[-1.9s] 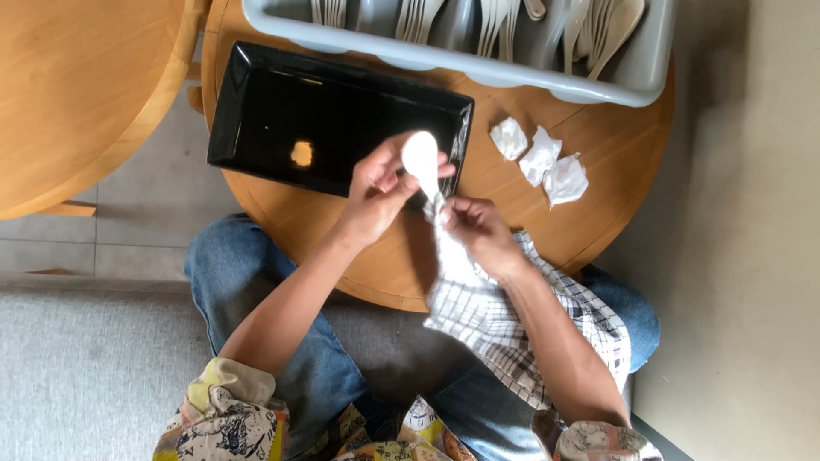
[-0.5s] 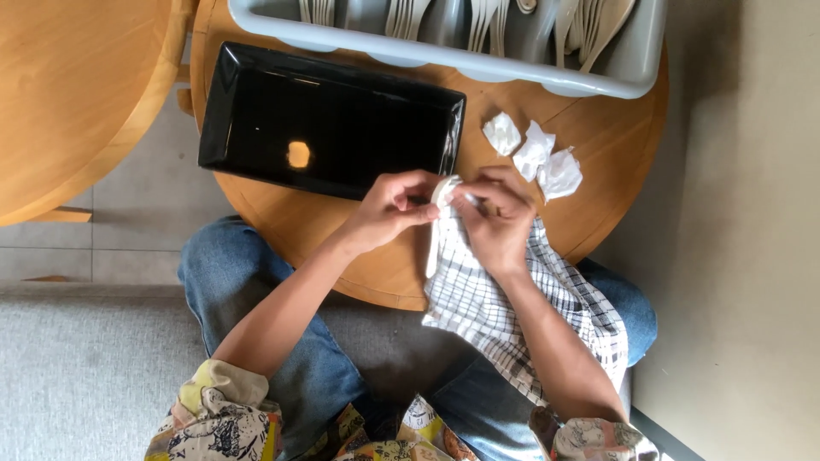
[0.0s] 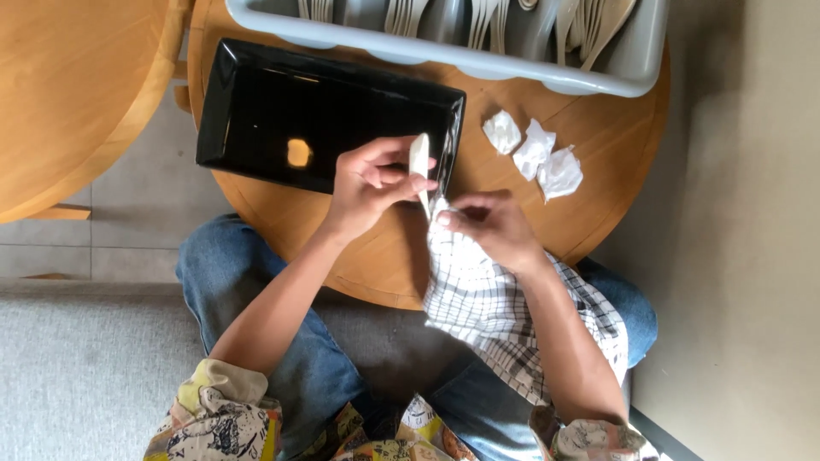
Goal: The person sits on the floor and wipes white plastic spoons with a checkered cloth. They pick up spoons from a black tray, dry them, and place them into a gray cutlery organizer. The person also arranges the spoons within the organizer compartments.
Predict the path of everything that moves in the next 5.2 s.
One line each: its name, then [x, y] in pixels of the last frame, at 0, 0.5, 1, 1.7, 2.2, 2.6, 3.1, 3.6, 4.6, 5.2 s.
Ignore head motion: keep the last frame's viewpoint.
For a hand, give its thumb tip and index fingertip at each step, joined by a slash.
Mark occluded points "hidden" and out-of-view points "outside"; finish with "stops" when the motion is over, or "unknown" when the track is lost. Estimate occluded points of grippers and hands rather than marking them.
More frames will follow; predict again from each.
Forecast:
white plastic soup spoon: [420, 173] [435, 192] [422, 200] [425, 179] [407, 197] [411, 204] [408, 196] [411, 193] [420, 204] [419, 184]
checkered cloth: [512, 314] [509, 296] [504, 296] [505, 297] [505, 307] [508, 305] [507, 306] [508, 307] [508, 318] [509, 299]
left hand: [428, 181]/[423, 138] [442, 207]/[426, 136] [436, 216]/[439, 150] [414, 197]/[417, 150] [391, 175]/[388, 134] [404, 182]/[409, 154] [395, 175]/[389, 161] [409, 191]/[423, 145] [423, 200]/[445, 191] [411, 186]/[428, 159]
right hand: [438, 228]/[443, 221] [491, 179]/[499, 178] [462, 193]/[451, 171] [463, 195]/[464, 195] [428, 209]/[428, 185] [415, 217]/[446, 206] [418, 219]/[430, 190] [429, 202]/[446, 198] [437, 216]/[431, 195] [452, 197]/[444, 202]

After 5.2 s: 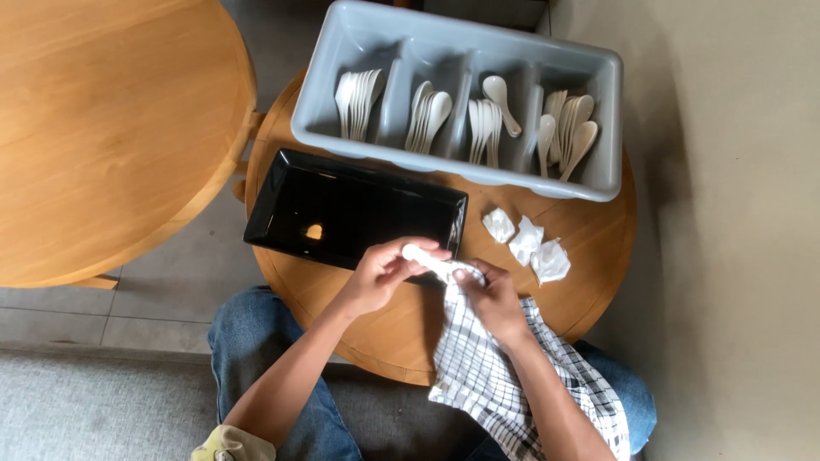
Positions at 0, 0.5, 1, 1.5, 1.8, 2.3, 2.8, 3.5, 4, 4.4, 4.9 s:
white plastic soup spoon: [429, 261] [427, 257] [431, 263] [428, 267] [418, 255] [432, 278] [419, 259] [418, 260] [436, 153] [376, 42] [375, 91]
left hand: [423, 262]/[437, 241] [423, 257]/[435, 249] [428, 263]/[439, 254] [431, 266]/[438, 263] [412, 247]/[418, 243] [428, 265]/[433, 264] [407, 245]/[414, 248] [403, 266]/[408, 271] [404, 254]/[410, 230] [391, 227]/[391, 237] [384, 228]/[375, 243]
right hand: [457, 273]/[450, 277] [453, 276]/[451, 290] [453, 282]/[449, 281] [448, 289]/[448, 283] [448, 283]/[454, 306] [452, 292]/[464, 319] [440, 290]/[454, 260] [458, 262]/[451, 246] [478, 121]/[477, 123] outside/[400, 14] [366, 69]/[386, 52]

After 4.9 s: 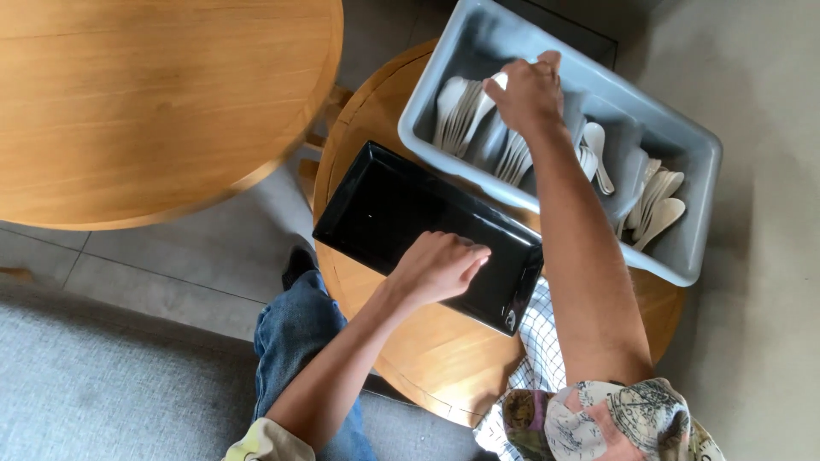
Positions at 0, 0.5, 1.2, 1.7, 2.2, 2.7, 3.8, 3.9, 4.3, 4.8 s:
white plastic soup spoon: [484, 108] [478, 125] [481, 119] [481, 119] [487, 103] [482, 102] [487, 98] [504, 105] hidden hidden
left hand: [471, 262]/[462, 277] [468, 260]/[459, 277] [480, 251]/[489, 245] [477, 136]/[452, 116] [459, 127]/[459, 122] [463, 123]/[453, 118] [484, 101]/[466, 113] [503, 105]/[486, 120] [618, 206]/[640, 194] [584, 197]/[594, 187]
right hand: [484, 83]/[507, 70] [490, 99]/[514, 89] [554, 326]/[552, 322] [523, 334]/[528, 327] [529, 335]/[530, 334] [527, 337]/[529, 333] [526, 339]/[526, 325] [517, 336]/[519, 320] [513, 333]/[514, 319] [519, 341]/[518, 321]

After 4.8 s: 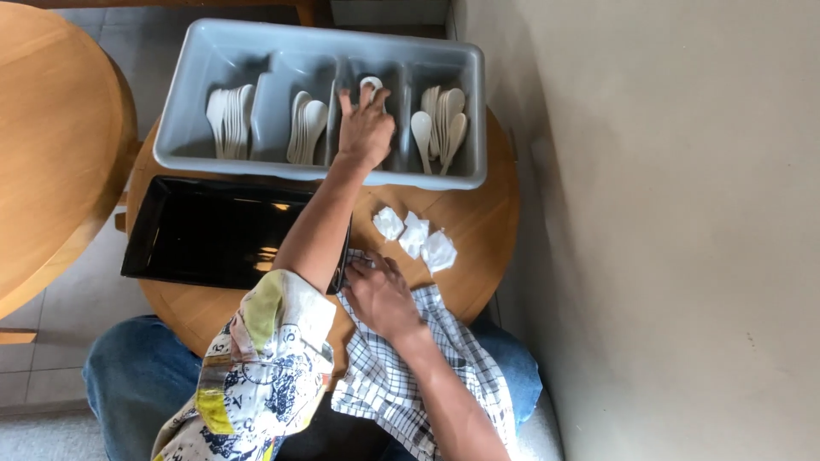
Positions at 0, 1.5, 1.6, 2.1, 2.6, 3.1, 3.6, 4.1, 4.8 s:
white plastic soup spoon: hidden [326, 301] [309, 317] [299, 291] [313, 290] [314, 284] [316, 291] stops
checkered cloth: [413, 369] [413, 369] [413, 369] [427, 376] [427, 378] [420, 383] [414, 381] stops
left hand: [383, 144]/[386, 132] [275, 324]/[293, 325] [276, 311]/[317, 327] [290, 304]/[312, 318] [305, 312]/[320, 317] [308, 315]/[316, 318] [327, 325]/[323, 317] [320, 326]/[315, 319] [327, 329]/[326, 319]
right hand: [346, 293]/[346, 276] [326, 306]/[332, 266] [310, 324]/[315, 283] [319, 300]/[348, 283] [360, 282]/[365, 270] [303, 312]/[306, 300] [315, 292]/[322, 281] [304, 316]/[299, 311] [325, 299]/[318, 296]

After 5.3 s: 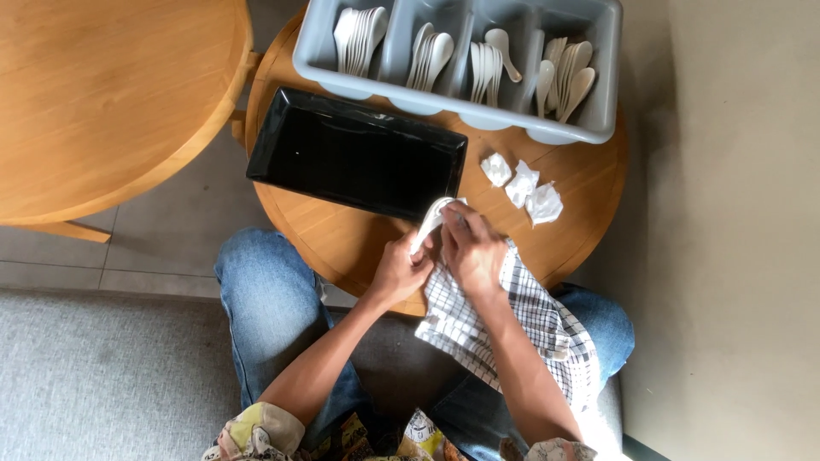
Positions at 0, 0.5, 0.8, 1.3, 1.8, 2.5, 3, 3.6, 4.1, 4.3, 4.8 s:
white plastic soup spoon: [428, 224] [425, 221] [438, 226] [427, 239] [414, 252] [422, 241] hidden hidden [417, 242] [424, 244] [436, 237]
checkered cloth: [507, 320] [506, 322] [499, 314] [504, 324] [501, 320] [501, 321] [496, 323] [498, 323] [490, 317] [491, 319] [493, 312]
left hand: [429, 261]/[432, 251] [427, 260]/[426, 250] [424, 251]/[426, 265] [426, 250]/[428, 269] [411, 238]/[405, 261] [416, 230]/[408, 257] [421, 244]/[416, 261] [429, 255]/[411, 273] [403, 230]/[397, 257] [419, 238]/[410, 263] [418, 243]/[426, 240]
right hand: [449, 223]/[443, 219] [429, 238]/[422, 232] [476, 225]/[470, 216] [426, 250]/[431, 247] [447, 270]/[426, 233] [442, 244]/[434, 227] [419, 264]/[424, 245] [435, 244]/[447, 275] [438, 248]/[432, 217] [439, 240]/[441, 227] [471, 220]/[459, 209]

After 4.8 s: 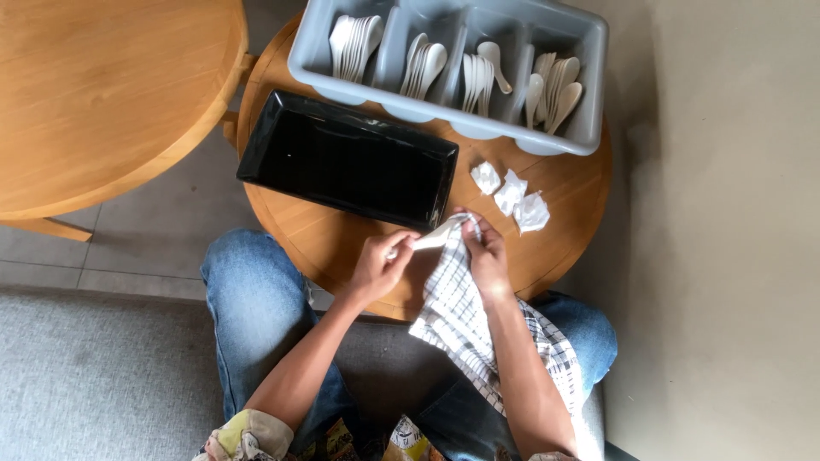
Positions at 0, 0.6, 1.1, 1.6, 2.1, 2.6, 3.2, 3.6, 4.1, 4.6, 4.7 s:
white plastic soup spoon: [429, 239] [406, 250] [400, 251] [393, 254] [411, 243] [407, 230] [395, 227] [414, 255] [416, 264] stops
checkered cloth: [483, 315] [498, 323] [494, 322] stops
left hand: [411, 245]/[419, 242] [404, 240]/[402, 260] [392, 232]/[406, 254] [386, 230]/[397, 252] [406, 237]/[408, 253] [402, 233]/[412, 221] [387, 217]/[394, 204] [416, 242]/[419, 223] [421, 253]/[426, 229] stops
right hand: [463, 223]/[452, 213] [414, 250]/[410, 218] [426, 237]/[427, 220] [401, 255]/[404, 224] [450, 240]/[430, 228] [426, 252]/[426, 241] [461, 222]/[459, 213] [425, 242]/[416, 232] [441, 229]/[439, 220] [421, 251]/[417, 247] [433, 238]/[429, 231]

